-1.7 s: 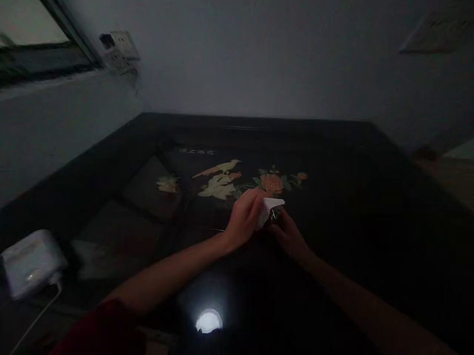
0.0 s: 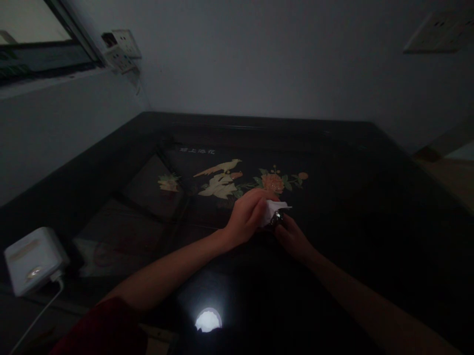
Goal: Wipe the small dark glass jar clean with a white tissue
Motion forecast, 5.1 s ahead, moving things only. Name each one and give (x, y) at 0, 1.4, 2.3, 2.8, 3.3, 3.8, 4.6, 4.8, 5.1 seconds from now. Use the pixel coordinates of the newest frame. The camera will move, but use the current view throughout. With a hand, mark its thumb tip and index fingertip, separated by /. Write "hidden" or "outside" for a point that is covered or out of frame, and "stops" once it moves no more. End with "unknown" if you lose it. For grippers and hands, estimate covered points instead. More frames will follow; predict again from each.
small dark glass jar: (277, 218) (275, 219) (271, 216) (273, 219) (270, 217) (268, 215) (275, 218) (269, 216) (265, 214)
white tissue: (273, 208) (273, 205) (272, 201) (272, 204) (286, 215) (267, 195) (275, 206) (269, 196) (264, 191)
left hand: (267, 200)/(279, 205) (267, 196)/(275, 205) (266, 193)/(267, 207) (266, 195)/(272, 207) (275, 206)/(281, 211) (261, 191)/(263, 200) (269, 196)/(272, 209) (263, 191)/(265, 204) (258, 190)/(262, 201)
right hand: (271, 225)/(262, 215) (271, 229)/(261, 217) (268, 227)/(260, 217) (271, 230)/(260, 218) (266, 228)/(264, 224) (271, 228)/(259, 218) (267, 228)/(263, 219) (270, 227)/(260, 216) (272, 229)/(259, 215)

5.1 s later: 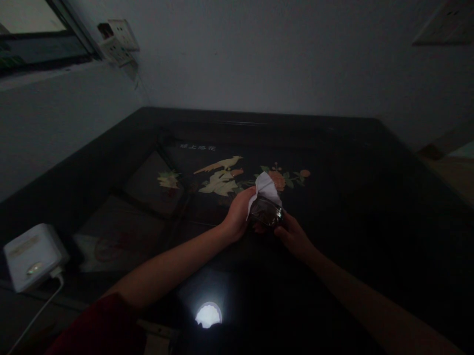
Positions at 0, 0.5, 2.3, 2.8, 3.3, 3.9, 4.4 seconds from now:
small dark glass jar: (266, 212) hidden (299, 198) (302, 205) (298, 203) (293, 201) hidden
white tissue: (265, 188) (283, 212) (290, 208) (296, 217) (295, 212) (290, 221) (291, 214)
left hand: (259, 188)/(263, 199) (274, 205)/(281, 210) (275, 227)/(291, 206) (283, 241)/(300, 219) (283, 235)/(295, 205) (276, 224)/(288, 208) (279, 233)/(294, 206)
right hand: (273, 227)/(260, 213) (270, 228)/(265, 219) (301, 199)/(289, 195) (304, 198)/(283, 201) (294, 203)/(284, 199) (304, 197)/(280, 199) unknown

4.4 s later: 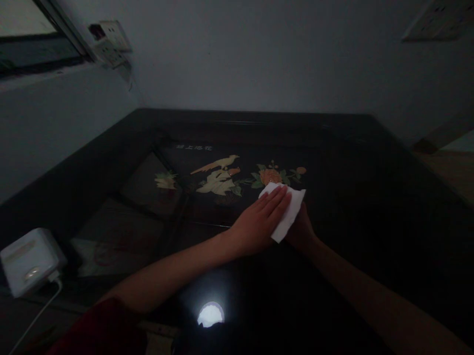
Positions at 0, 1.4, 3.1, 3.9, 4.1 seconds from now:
white tissue: (287, 207) (286, 206) (294, 218) (294, 212) (287, 206)
left hand: (277, 226)/(290, 199) (279, 223)/(291, 198) (283, 229)/(296, 208) (280, 224)/(293, 202) (273, 219)/(288, 196)

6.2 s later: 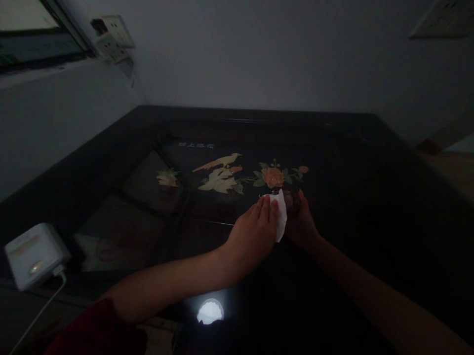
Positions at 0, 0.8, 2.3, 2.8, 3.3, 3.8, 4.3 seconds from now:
white tissue: (279, 213) (288, 201) (276, 201) (287, 227) (290, 207) (283, 210) (287, 197)
left hand: (270, 223)/(277, 203) (281, 221)/(294, 202) (275, 218)/(280, 198) (279, 236)/(285, 214) (287, 227)/(296, 205) (278, 221)/(284, 201) (283, 214)/(289, 194)

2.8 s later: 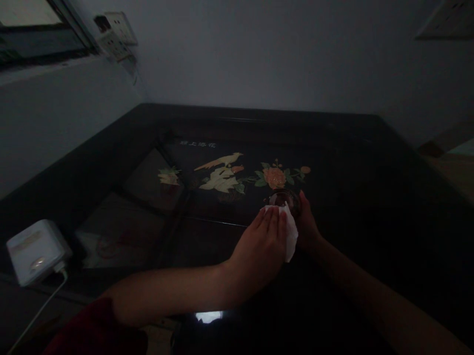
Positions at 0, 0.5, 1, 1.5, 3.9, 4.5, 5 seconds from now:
small dark glass jar: (286, 202) (289, 204) (292, 205) (294, 206) (290, 209) (290, 208) (296, 203)
white tissue: (288, 229) (292, 208) (284, 211) (289, 198) (283, 199) (283, 199) (281, 204)
left hand: (280, 237)/(286, 215) (289, 228)/(298, 206) (279, 222)/(286, 202) (285, 215)/(291, 196) (280, 212)/(286, 191) (277, 211)/(287, 190) (283, 222)/(289, 195)
right hand: (295, 189)/(277, 192) (297, 193)/(279, 196) (295, 192)/(277, 195) (296, 192)/(283, 188) (295, 193)/(278, 194) (297, 192)/(278, 190) (307, 193)/(287, 190)

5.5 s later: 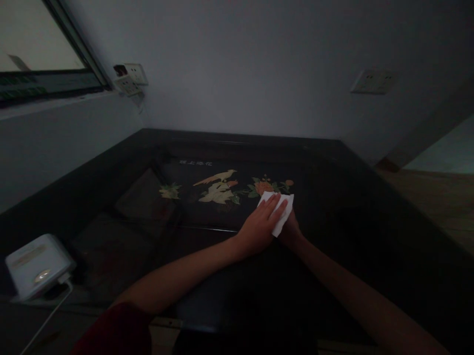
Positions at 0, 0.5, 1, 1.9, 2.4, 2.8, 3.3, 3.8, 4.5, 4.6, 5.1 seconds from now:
small dark glass jar: (285, 200) (287, 195) (298, 193) (291, 195) stops
white tissue: (279, 209) (261, 200) (270, 213) (271, 215) (275, 221) (276, 222) (277, 225) (295, 234) (305, 223) stops
left hand: (276, 221)/(286, 202) (258, 196)/(263, 191) (262, 204)/(263, 196) (264, 207)/(257, 186) (264, 208)/(269, 203) (265, 210)/(271, 205) (266, 213)/(273, 208) (283, 223)/(294, 216) (294, 224)/(300, 217) (299, 228)/(300, 217) (303, 239)/(303, 215)

